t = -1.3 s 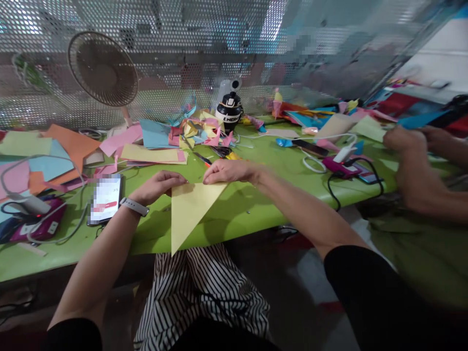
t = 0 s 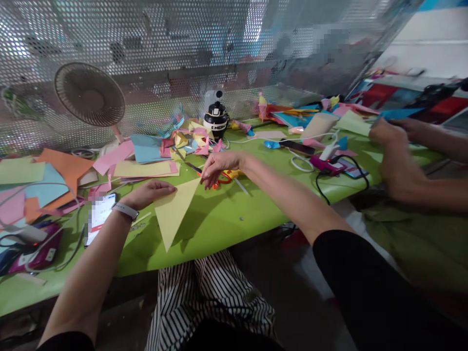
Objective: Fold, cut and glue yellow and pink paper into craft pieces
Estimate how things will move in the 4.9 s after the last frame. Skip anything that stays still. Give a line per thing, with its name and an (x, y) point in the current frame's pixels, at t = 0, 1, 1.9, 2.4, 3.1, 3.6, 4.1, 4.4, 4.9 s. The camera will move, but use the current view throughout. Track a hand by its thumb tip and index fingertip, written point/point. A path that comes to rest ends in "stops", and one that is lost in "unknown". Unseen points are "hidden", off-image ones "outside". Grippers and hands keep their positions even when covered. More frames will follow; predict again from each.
yellow paper triangle: (174, 206) (174, 196) (176, 181) (178, 201) (184, 198) stops
left hand: (177, 191)/(177, 196) (167, 183)/(167, 187) (171, 179)/(168, 184) (154, 207)/(142, 189) (181, 220)/(184, 214) (180, 214)/(178, 219) (177, 215)/(174, 220) (167, 217)/(164, 221) (208, 243)/(198, 208)
right hand: (204, 180)/(203, 181) (197, 171)/(196, 173) (184, 198)/(180, 177) (199, 206)/(187, 210) (198, 211)/(191, 211) (197, 212)/(197, 211) stops

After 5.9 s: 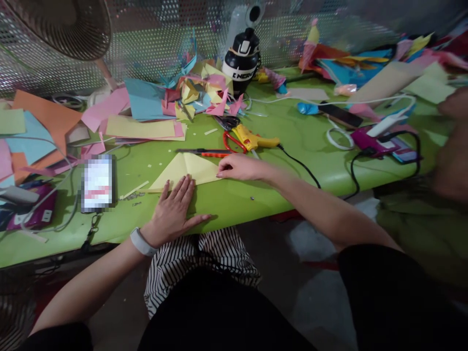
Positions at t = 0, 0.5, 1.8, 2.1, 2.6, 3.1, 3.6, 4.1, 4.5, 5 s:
yellow paper triangle: (186, 168) hidden (179, 155) (181, 152) (182, 154) (184, 159) (184, 160) (185, 157) stops
red-handled scissors: (218, 153) (215, 162) (218, 144) (219, 136) (226, 131) stops
right hand: (217, 177)/(220, 179) (223, 162)/(220, 157) (189, 191)/(187, 166) (201, 156)/(201, 142) (194, 166)/(194, 167) (198, 171)/(200, 171) (202, 170)/(204, 171) (201, 170)/(205, 172) (202, 170)/(205, 171) (219, 163)/(227, 165)

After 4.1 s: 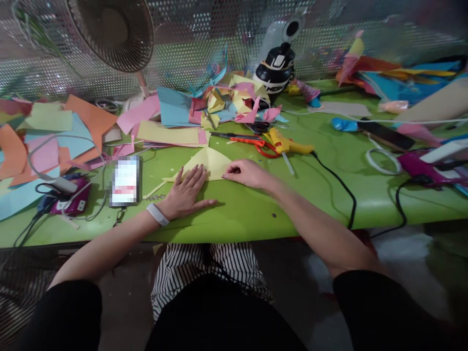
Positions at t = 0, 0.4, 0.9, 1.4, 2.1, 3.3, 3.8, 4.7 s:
right hand: (222, 178)/(225, 180) (223, 177)/(225, 179) (241, 173)/(249, 175) (251, 171)/(256, 174) (259, 174)/(231, 165) (275, 184)/(248, 172) (274, 182)/(247, 168) (229, 202)/(232, 172)

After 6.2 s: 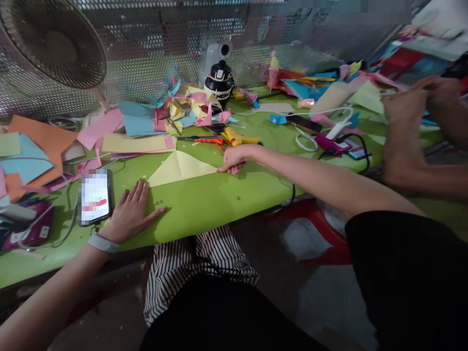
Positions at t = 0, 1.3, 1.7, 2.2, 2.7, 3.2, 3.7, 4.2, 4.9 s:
left hand: (165, 209)/(147, 182) (188, 184)/(176, 190) (167, 187)/(151, 197) (140, 188)/(121, 200) (192, 200)/(185, 175) (192, 198)/(185, 175) (187, 192)/(184, 176) (175, 184)/(177, 183) (173, 183)/(175, 183)
right hand: (215, 177)/(230, 174) (188, 181)/(205, 181) (190, 181)/(206, 180) (190, 182)/(205, 180) (194, 180)/(209, 179) (221, 166)/(226, 169) (206, 173)/(190, 169) (199, 173)/(194, 176) (200, 174)/(196, 179)

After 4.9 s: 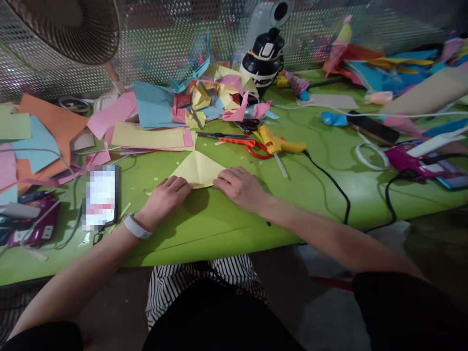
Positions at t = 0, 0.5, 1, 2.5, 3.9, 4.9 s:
left hand: (188, 191)/(190, 190) (188, 181)/(187, 184) (202, 194)/(208, 176) (220, 208)/(212, 175) (219, 206)/(214, 174) (224, 213)/(211, 176)
right hand: (220, 182)/(215, 185) (214, 179)/(217, 180) (213, 177)/(216, 178) (243, 172)/(225, 170) (204, 196)/(207, 171) (225, 203)/(233, 173)

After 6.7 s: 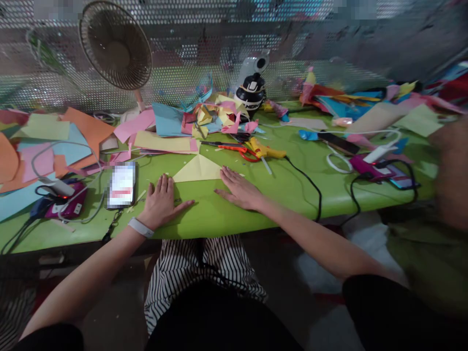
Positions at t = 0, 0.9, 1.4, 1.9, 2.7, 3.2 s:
left hand: (193, 201)/(172, 178) (193, 202)/(172, 178) (192, 201)/(171, 176) (188, 198)/(171, 182) (204, 181)/(197, 182) (179, 188)/(167, 188)
right hand: (216, 190)/(219, 170) (190, 184)/(204, 184) (238, 180)/(253, 179) (203, 182)/(218, 183) stops

